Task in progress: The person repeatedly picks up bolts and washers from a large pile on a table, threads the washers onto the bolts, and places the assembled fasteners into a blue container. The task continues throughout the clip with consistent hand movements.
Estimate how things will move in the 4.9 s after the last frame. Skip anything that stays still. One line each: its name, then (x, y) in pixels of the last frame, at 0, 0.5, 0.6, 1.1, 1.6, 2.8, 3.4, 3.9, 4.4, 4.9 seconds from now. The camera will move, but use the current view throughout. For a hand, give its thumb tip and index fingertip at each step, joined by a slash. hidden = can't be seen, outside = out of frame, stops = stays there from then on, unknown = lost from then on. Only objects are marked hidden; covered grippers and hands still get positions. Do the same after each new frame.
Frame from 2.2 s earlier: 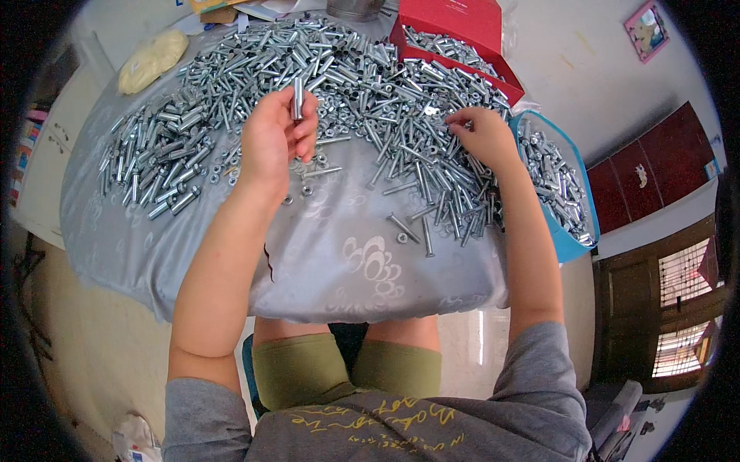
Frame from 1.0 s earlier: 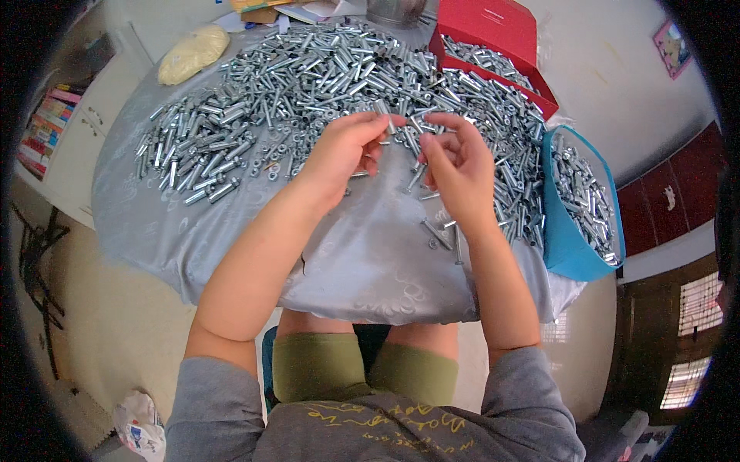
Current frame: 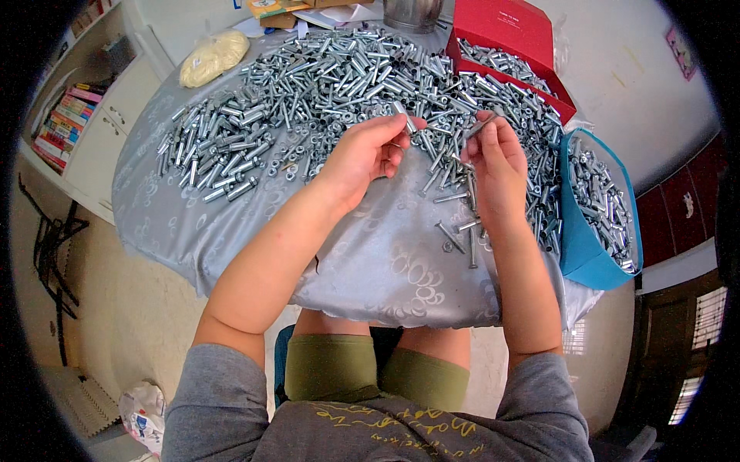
metal anchor sleeve: (405, 118) (409, 119) (414, 121) (419, 125) (418, 120) hidden hidden hidden hidden hidden
silver bolt: (480, 126) (426, 147) (428, 147) (430, 164) (417, 165) hidden (338, 92) hidden hidden hidden
left hand: (402, 115)/(421, 127) (405, 118)/(425, 131) (408, 121)/(428, 133) (415, 128)/(433, 143) (412, 122)/(429, 136) (430, 139)/(435, 147) (325, 77)/(348, 85) (297, 74)/(319, 81) stops
right hand: (487, 124)/(476, 120) (429, 171)/(439, 163) (431, 169)/(440, 163) (418, 185)/(429, 164) (413, 182)/(415, 156) (430, 161)/(441, 123) (506, 121)/(506, 118) (457, 151)/(461, 144) (460, 138)/(460, 127) (384, 125)/(381, 117)

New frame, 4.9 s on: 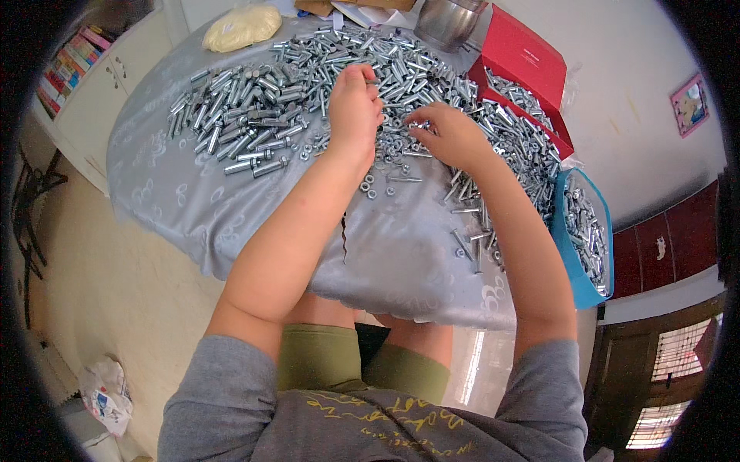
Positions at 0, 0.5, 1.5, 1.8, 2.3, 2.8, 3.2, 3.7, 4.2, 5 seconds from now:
metal anchor sleeve: hidden hidden hidden hidden (459, 134) (456, 130) (464, 141) (464, 145) (432, 104) (415, 97)
silver bolt: hidden hidden hidden hidden (441, 127) (439, 121) (447, 130) (448, 136) (414, 97) (398, 91)
left hand: (353, 66)/(374, 75) (356, 67)/(376, 77) (355, 64)/(378, 74) (419, 95)/(432, 114) (436, 103)/(446, 130) (430, 101)/(443, 127) (440, 108)/(448, 136) (441, 110)/(448, 138) (406, 80)/(419, 97) (388, 75)/(407, 91)
right hand: (417, 133)/(413, 125) (423, 152)/(428, 149) (388, 120)/(395, 114) (459, 136)/(461, 125) (471, 145)/(464, 133) (462, 145)/(457, 135) (464, 149)/(461, 138) (460, 152)/(449, 146) (517, 134)/(506, 126) (422, 165)/(419, 155)

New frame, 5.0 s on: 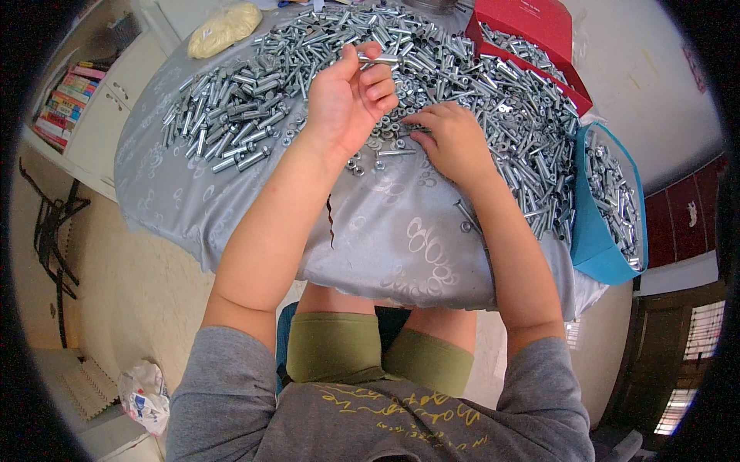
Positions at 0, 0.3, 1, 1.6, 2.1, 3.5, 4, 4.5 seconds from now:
metal anchor sleeve: (386, 60) (388, 60) (384, 58) (395, 58) (421, 74) (409, 61) (365, 38) (359, 34)
silver bolt: (365, 58) (367, 58) (364, 56) (374, 54) (397, 66) (382, 56) (341, 42) (336, 38)
left hand: (352, 43)/(374, 55) (353, 44)/(375, 55) (350, 42)/(372, 51) (359, 38)/(386, 50) (377, 42)/(396, 69) (367, 37)/(382, 61) (328, 30)/(350, 34) (320, 26)/(344, 30)
right hand: (418, 134)/(413, 124) (433, 130)/(432, 123) (443, 132)/(434, 129) (413, 146)/(404, 141) (404, 155)/(407, 146) (439, 140)/(442, 132) (444, 128)/(445, 119) (435, 115)/(437, 109)

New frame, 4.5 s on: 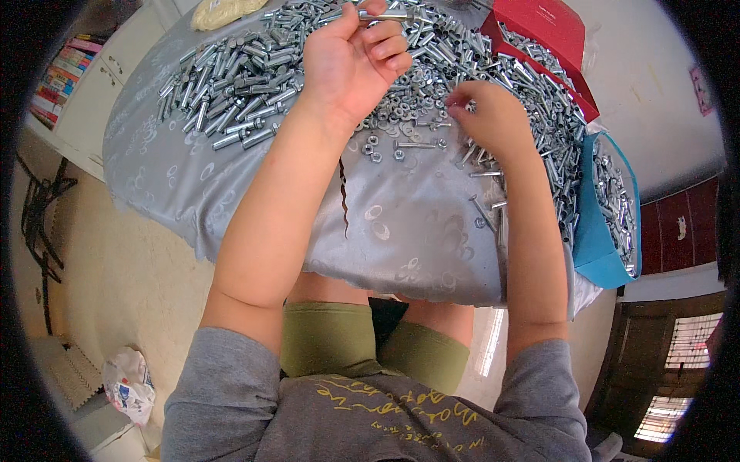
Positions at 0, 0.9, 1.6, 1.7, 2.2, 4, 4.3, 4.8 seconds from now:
metal anchor sleeve: (395, 16) (445, 59) (447, 62) (448, 61) (460, 72) (441, 60) (443, 61) (457, 72)
silver bolt: (370, 16) (423, 49) (424, 53) (424, 52) (436, 62) (419, 54) (421, 54) (435, 62)
small hex nut: hidden (463, 77) (469, 71) (467, 72) (472, 77) (460, 71) (472, 72) (479, 82)
left hand: (353, 3)/(382, 9) (407, 31)/(428, 52) (412, 34)/(423, 55) (412, 33)/(423, 54) (425, 39)/(434, 63) (406, 37)/(428, 51) (411, 36)/(428, 52) (421, 41)/(439, 63)
right hand: (454, 109)/(455, 103) (467, 80)/(462, 82) (474, 76)/(474, 72) (468, 77)/(472, 75) (472, 83)/(472, 70) (473, 88)/(460, 74) (474, 80)/(468, 63) (494, 67)/(461, 89)

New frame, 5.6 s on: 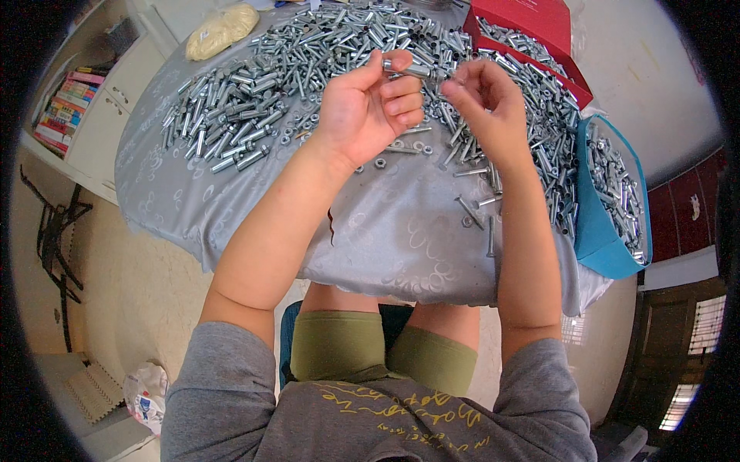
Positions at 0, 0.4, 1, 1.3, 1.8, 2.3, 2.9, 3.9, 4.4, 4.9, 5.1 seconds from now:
metal anchor sleeve: (417, 70) (425, 77) (418, 72) (423, 74) (433, 86) (433, 82) hidden hidden hidden hidden hidden
silver bolt: (394, 66) (401, 71) (393, 66) (398, 67) (410, 77) (410, 75) hidden hidden hidden hidden hidden
small hex nut: (441, 74) (445, 83) (438, 76) (442, 80) (449, 92) hidden hidden hidden hidden hidden hidden
left hand: (382, 49)/(395, 67) (385, 50)/(401, 72) (381, 48)/(396, 69) (381, 48)/(398, 71) (394, 53)/(408, 80) (391, 53)/(416, 80) (372, 44)/(423, 68) (369, 47)/(406, 63) (373, 47)/(410, 63) (390, 69)/(409, 84) (409, 83)/(421, 94)
right hand: (446, 78)/(452, 100) (458, 72)/(460, 84) (449, 79)/(458, 91) (454, 77)/(461, 87) (454, 79)/(454, 96) (435, 93)/(443, 81) (617, 124)/(597, 103) (497, 97)/(502, 77) (479, 99)/(478, 89) (494, 81)/(498, 84) (478, 74)/(467, 73)

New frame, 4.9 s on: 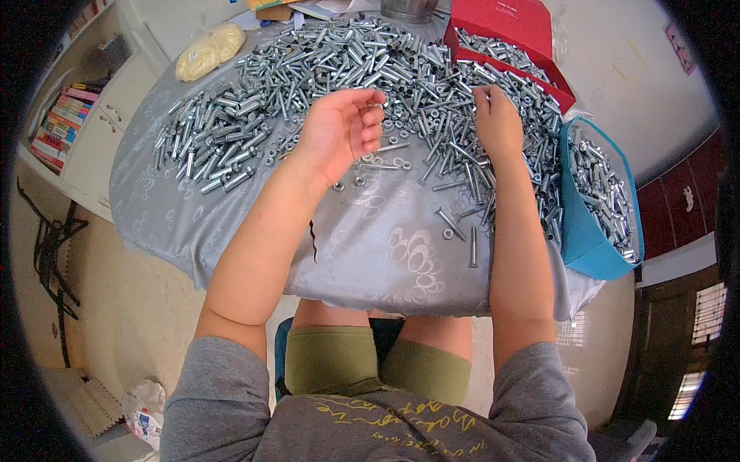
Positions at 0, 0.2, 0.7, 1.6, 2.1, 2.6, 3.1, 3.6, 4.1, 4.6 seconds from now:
metal anchor sleeve: hidden (452, 85) (400, 100) (354, 90) (350, 90) (390, 106) (411, 124) (412, 124) (395, 118) (375, 122)
silver bolt: hidden hidden hidden hidden hidden (451, 93) (436, 91) (440, 90) (389, 140) (372, 106)
left hand: (366, 88)/(384, 101) (385, 100)/(397, 111) (387, 90)/(392, 95) (350, 78)/(366, 97) (347, 77)/(364, 95) (382, 89)/(402, 105) (408, 108)/(422, 126) (411, 108)/(424, 126) (393, 100)/(414, 112) (367, 84)/(385, 102)
right hand: (473, 92)/(477, 94) (455, 86)/(446, 86) (400, 112)/(390, 89) (417, 152)/(417, 143) (456, 157)/(468, 146) (454, 84)/(455, 67) (459, 74)/(454, 60) (460, 75)/(455, 59) (413, 99)/(391, 89) (437, 87)/(430, 88)

